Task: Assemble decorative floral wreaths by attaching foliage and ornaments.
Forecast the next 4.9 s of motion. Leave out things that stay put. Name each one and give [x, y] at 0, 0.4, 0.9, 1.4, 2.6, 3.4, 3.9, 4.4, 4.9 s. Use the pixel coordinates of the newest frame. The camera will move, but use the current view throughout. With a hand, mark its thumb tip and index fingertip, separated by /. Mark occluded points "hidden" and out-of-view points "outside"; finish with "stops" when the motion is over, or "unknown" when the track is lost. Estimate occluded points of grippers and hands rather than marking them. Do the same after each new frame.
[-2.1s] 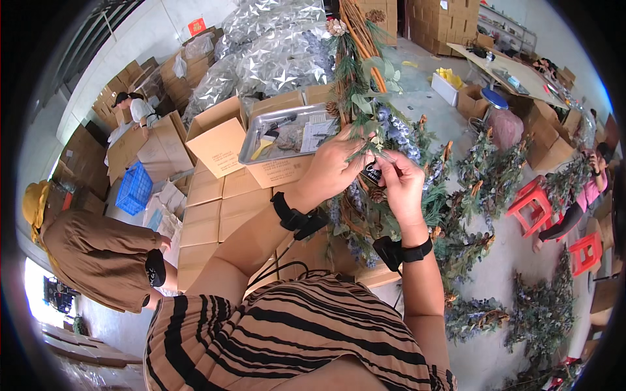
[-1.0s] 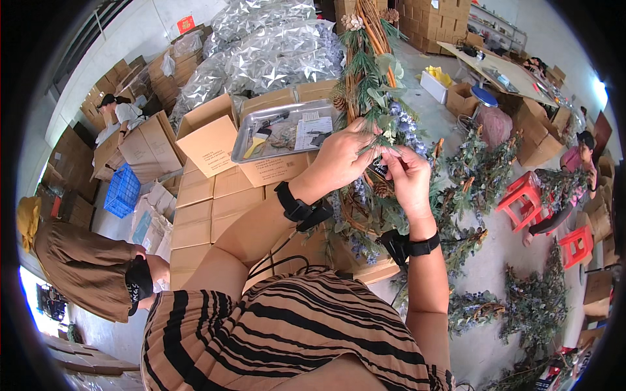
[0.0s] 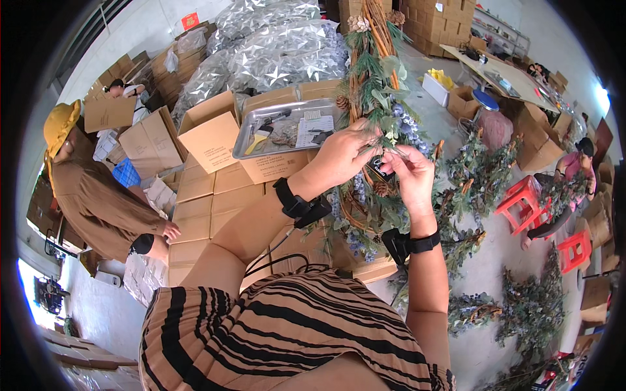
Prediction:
floral twig tree with blue berries: [378, 119] [378, 119] [378, 119] [378, 119] [378, 119] [378, 119] [378, 119] [343, 138] [411, 175]
black hang tag: [379, 167] [380, 168] [381, 169] [383, 169] [381, 169] [384, 165] [383, 173] [375, 179] [434, 304]
left hand: [373, 151]/[379, 135] [375, 152]/[381, 136] [376, 152]/[381, 136] [378, 153]/[383, 138] [376, 153]/[379, 139] [379, 153]/[384, 142] [377, 164]/[379, 153] [368, 188]/[376, 167] [285, 164]/[292, 161]
right hand: [389, 156]/[388, 149] [388, 158]/[389, 154] [388, 156]/[389, 153] [392, 159]/[393, 155] [389, 159]/[391, 153] [393, 157]/[396, 155] [450, 147]/[445, 141] [364, 65]/[376, 52] [542, 117]/[545, 110]

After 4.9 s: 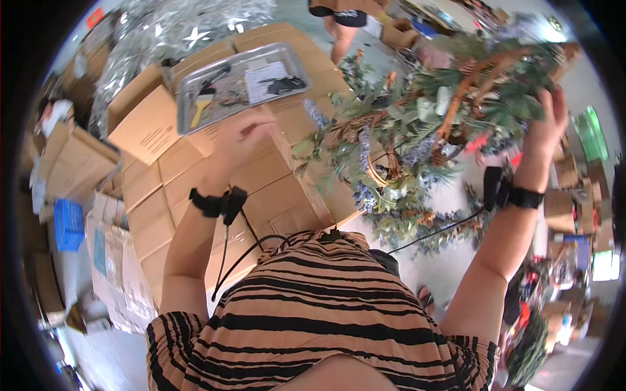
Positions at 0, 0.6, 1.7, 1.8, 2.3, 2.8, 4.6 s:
floral twig tree with blue berries: [425, 122] [500, 294] [456, 298] [455, 291] [451, 287] [443, 292] [407, 206]
floral twig tree with blue berries: [458, 226] [458, 226] [458, 226] [458, 226] [465, 221] [464, 223] [426, 84]
black hang tag: [464, 238] [491, 311] [452, 307] [453, 297] [453, 285] hidden hidden
left hand: [266, 127]/[272, 120] [328, 145]/[332, 146] [435, 166]/[438, 163] [460, 192]/[463, 186] [472, 237]/[473, 221] [468, 229]/[468, 223] unknown
right hand: [542, 86]/[543, 79] [564, 306]/[567, 313] [493, 316]/[498, 319] [488, 307]/[493, 309] [471, 303]/[474, 309] [463, 304]/[467, 309] [437, 215]/[439, 214]

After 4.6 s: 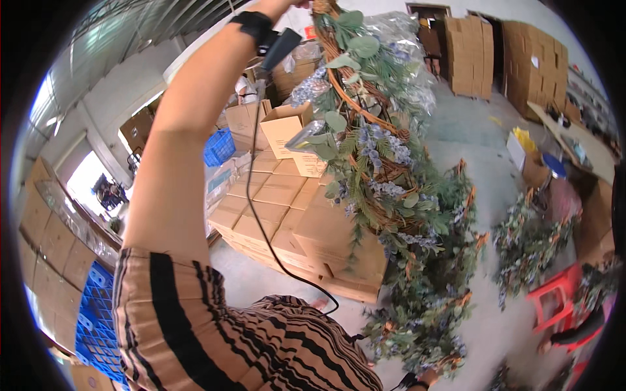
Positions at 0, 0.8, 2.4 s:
floral twig tree with blue berries: [419, 332] [390, 314] [390, 314]
floral twig tree with blue berries: [377, 147] [334, 143] [339, 142]
left hand: outside [305, 36]/[307, 41] [298, 61]/[299, 53]
right hand: [436, 360]/[439, 361] [405, 310]/[405, 308] [396, 281]/[398, 281]

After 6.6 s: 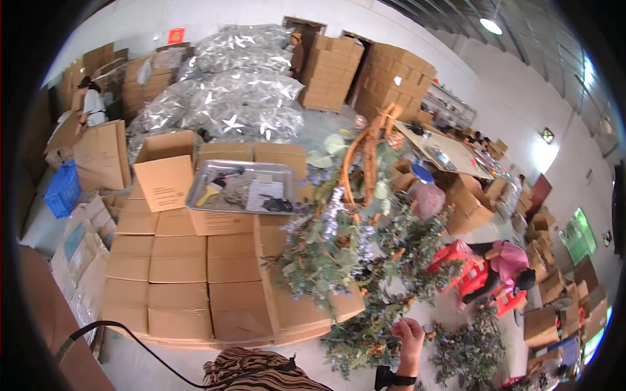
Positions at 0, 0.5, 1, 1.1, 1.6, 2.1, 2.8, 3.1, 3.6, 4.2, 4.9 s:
right hand: [403, 322]/[400, 321] [393, 315]/[389, 314] [395, 321]/[392, 321] [394, 323]/[390, 323] [382, 323]/[379, 323] [372, 329]/[368, 327] [323, 326]/[325, 321] [321, 327]/[324, 323] [312, 331]/[312, 324] [312, 332]/[312, 326] [278, 322]/[280, 325]

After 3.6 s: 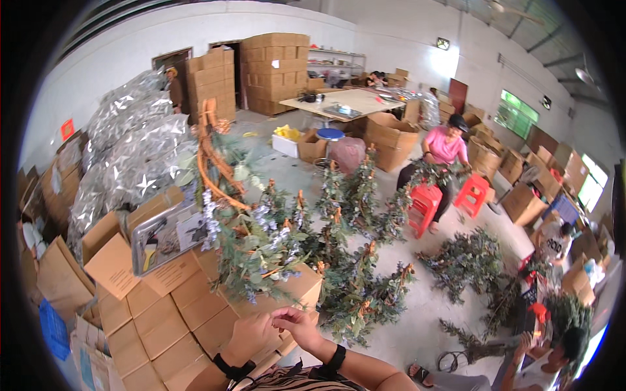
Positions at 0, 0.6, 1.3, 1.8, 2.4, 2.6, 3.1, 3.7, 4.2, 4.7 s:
left hand: [272, 322]/[270, 324] [271, 323]/[269, 324] [221, 353]/[218, 353] [185, 366]/[181, 367] [155, 294]/[155, 298] [159, 258]/[158, 259] [185, 238]/[186, 238] [180, 237]/[180, 237] [181, 230]/[179, 230] [179, 236]/[184, 229]
right hand: [276, 321]/[273, 315] [277, 323]/[274, 317] [248, 328]/[253, 330] [233, 318]/[237, 319] [254, 321]/[255, 322] [261, 324]/[263, 325] [271, 338]/[272, 337] [269, 341]/[271, 340] [268, 339]/[269, 338] [265, 337]/[267, 336]

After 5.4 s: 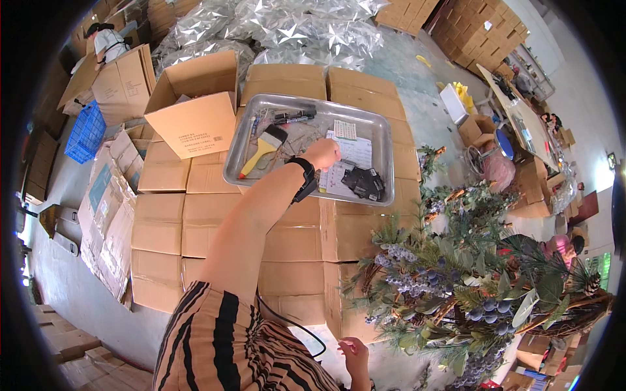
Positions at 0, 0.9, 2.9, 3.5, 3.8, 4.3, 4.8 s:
black hang tag: hidden [357, 156] [336, 275] [316, 297] [325, 167] [351, 306] [358, 300]
left hand: [335, 157]/[336, 160] [350, 154]/[350, 150] [349, 261]/[348, 266] [339, 287]/[334, 289] [324, 153]/[320, 150] [370, 298]/[372, 305] [377, 289]/[370, 307]
right hand: [341, 343]/[341, 340] [336, 339]/[337, 337] [363, 293]/[359, 289] [361, 296]/[357, 289] [347, 303]/[344, 291] [366, 321]/[371, 321] [381, 343]/[382, 343]

